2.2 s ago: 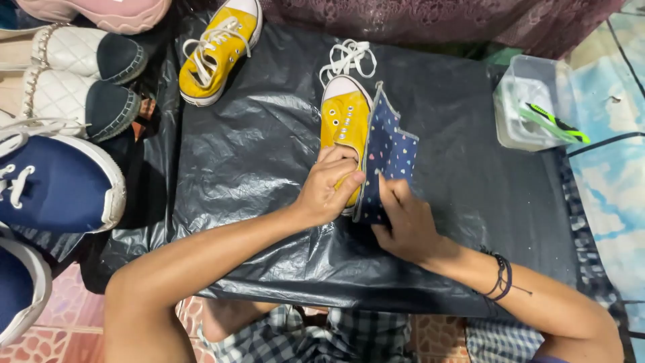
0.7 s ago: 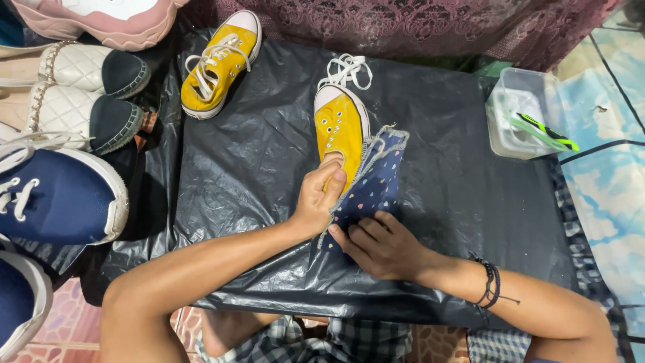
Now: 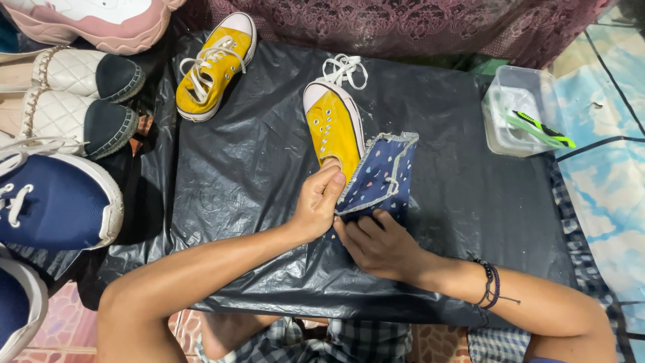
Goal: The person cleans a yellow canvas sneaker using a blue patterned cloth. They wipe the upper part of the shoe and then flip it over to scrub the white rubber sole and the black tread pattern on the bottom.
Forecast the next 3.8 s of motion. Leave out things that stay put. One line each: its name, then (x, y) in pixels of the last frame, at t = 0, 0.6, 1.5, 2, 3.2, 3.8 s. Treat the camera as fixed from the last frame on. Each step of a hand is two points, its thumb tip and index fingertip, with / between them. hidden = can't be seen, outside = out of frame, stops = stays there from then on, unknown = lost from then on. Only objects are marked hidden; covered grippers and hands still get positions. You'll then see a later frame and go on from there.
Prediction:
yellow canvas sneaker without laces: (336, 141) (337, 140) (346, 149) (360, 154) (341, 155) (352, 153)
blue patterned cloth: (378, 184) (379, 181) (368, 181) (362, 195) (360, 186) (358, 204)
left hand: (342, 169)/(331, 199) (340, 166)/(336, 197) (347, 172)/(329, 202) (349, 188)/(321, 201) (324, 210)/(298, 206) (330, 246)/(315, 211)
right hand: (347, 236)/(344, 223) (350, 236)/(340, 216) (357, 230)/(363, 182) (362, 251)/(337, 215) (366, 229)/(339, 200) (356, 221)/(326, 207)

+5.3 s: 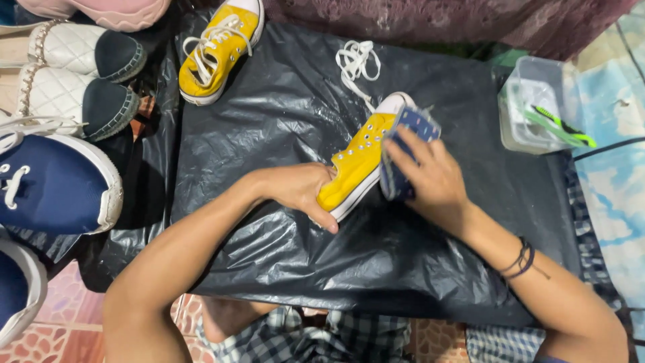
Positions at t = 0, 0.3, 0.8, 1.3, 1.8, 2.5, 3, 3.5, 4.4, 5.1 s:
yellow canvas sneaker without laces: (361, 159) (359, 155) (348, 139) (343, 138) (347, 142) (346, 142) (350, 144) (356, 145) stops
blue patterned cloth: (406, 151) (417, 131) (407, 135) (404, 134) (402, 136) (403, 129) (366, 174) (351, 208) (349, 210) (356, 201)
left hand: (331, 231)/(304, 202) (328, 223)/(302, 201) (318, 153)/(302, 159) (331, 142)/(312, 122) (341, 154)/(340, 138) (340, 157)/(345, 141) (335, 140)/(348, 145) (346, 149)/(353, 150) (348, 153)/(352, 155) (349, 150)/(350, 155)
right hand: (408, 190)/(383, 139) (413, 160)/(401, 119) (410, 165)/(407, 109) (403, 165)/(395, 113) (407, 172)/(395, 116) (405, 169)/(390, 114) (358, 212)/(334, 181) (345, 234)/(319, 210) (340, 234)/(321, 212) (350, 225)/(327, 203)

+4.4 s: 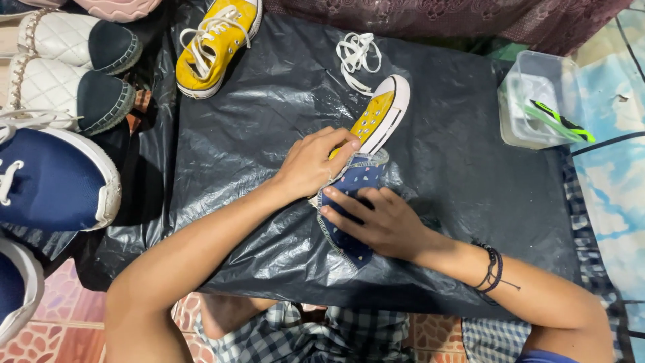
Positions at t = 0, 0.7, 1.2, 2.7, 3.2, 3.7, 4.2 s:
yellow canvas sneaker without laces: (363, 138) (361, 139) (358, 141) (337, 142) (339, 145) (372, 118) (374, 136)
blue patterned cloth: (353, 205) (359, 195) (376, 163) (391, 145) (404, 151) (396, 160) (366, 192)
left hand: (353, 146)/(356, 148) (354, 143)/(354, 148) (363, 186)/(348, 154) (334, 163)/(329, 146) (328, 163)/(326, 148) (362, 150)/(348, 143) (363, 143)/(357, 151)
right hand: (344, 228)/(324, 206) (354, 219)/(331, 197) (395, 188)/(363, 146) (405, 160)/(381, 122) (424, 143)/(407, 106) (402, 154)/(423, 100) (375, 226)/(358, 165)

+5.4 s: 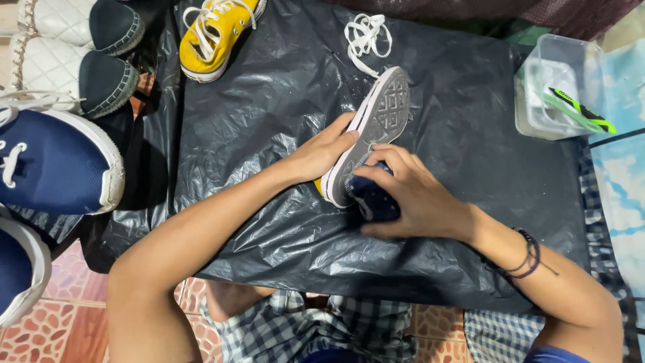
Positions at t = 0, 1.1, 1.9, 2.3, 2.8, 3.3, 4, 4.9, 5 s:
blue patterned cloth: (375, 194) (415, 184) (423, 183) stops
right hand: (364, 231)/(354, 171) (400, 149)/(405, 137) (366, 171)/(371, 171) (364, 171)/(363, 169) (368, 172)/(361, 164) (370, 175)/(369, 165) (361, 167)/(359, 165) (367, 168)/(361, 165) (369, 164)/(368, 156)

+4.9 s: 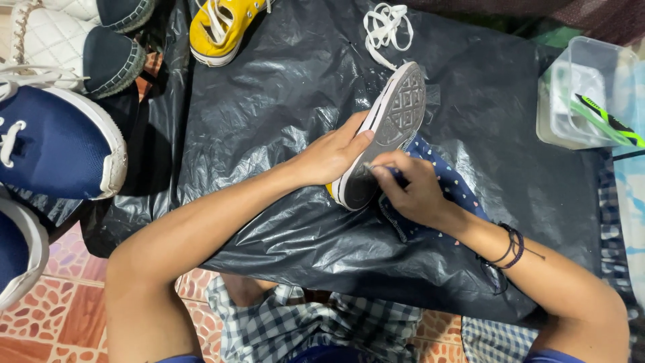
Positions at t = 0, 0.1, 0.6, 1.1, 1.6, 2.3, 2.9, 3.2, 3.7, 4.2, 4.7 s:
blue patterned cloth: (431, 186) (433, 187) (433, 186) (436, 183) (437, 184) (435, 188) (427, 208) (430, 202) (438, 196) stops
right hand: (378, 168)/(372, 163) (381, 163)/(380, 155) (369, 166)/(365, 164) (357, 180)/(358, 177) (367, 165)/(368, 164) (367, 163)/(379, 168) (378, 172)/(390, 170) (376, 176)/(388, 170) (388, 173)/(388, 173) (394, 163)/(386, 161) (380, 170)/(382, 167)

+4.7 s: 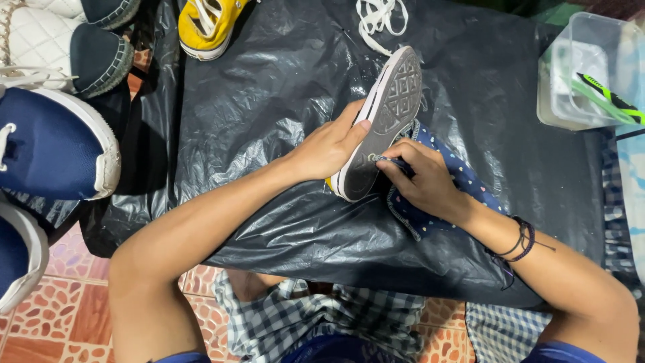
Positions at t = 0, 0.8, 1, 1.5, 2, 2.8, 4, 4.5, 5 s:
blue patterned cloth: (439, 183) (436, 179) (436, 178) (437, 182) (435, 185) (424, 196) (432, 188) stops
right hand: (378, 160)/(380, 158) (365, 156)/(367, 151) (365, 155)/(368, 152) (368, 157)/(377, 160) (371, 156)/(374, 152) (378, 162)/(385, 163) (372, 163)/(384, 167) (369, 167)/(381, 168) (378, 168)/(386, 167)

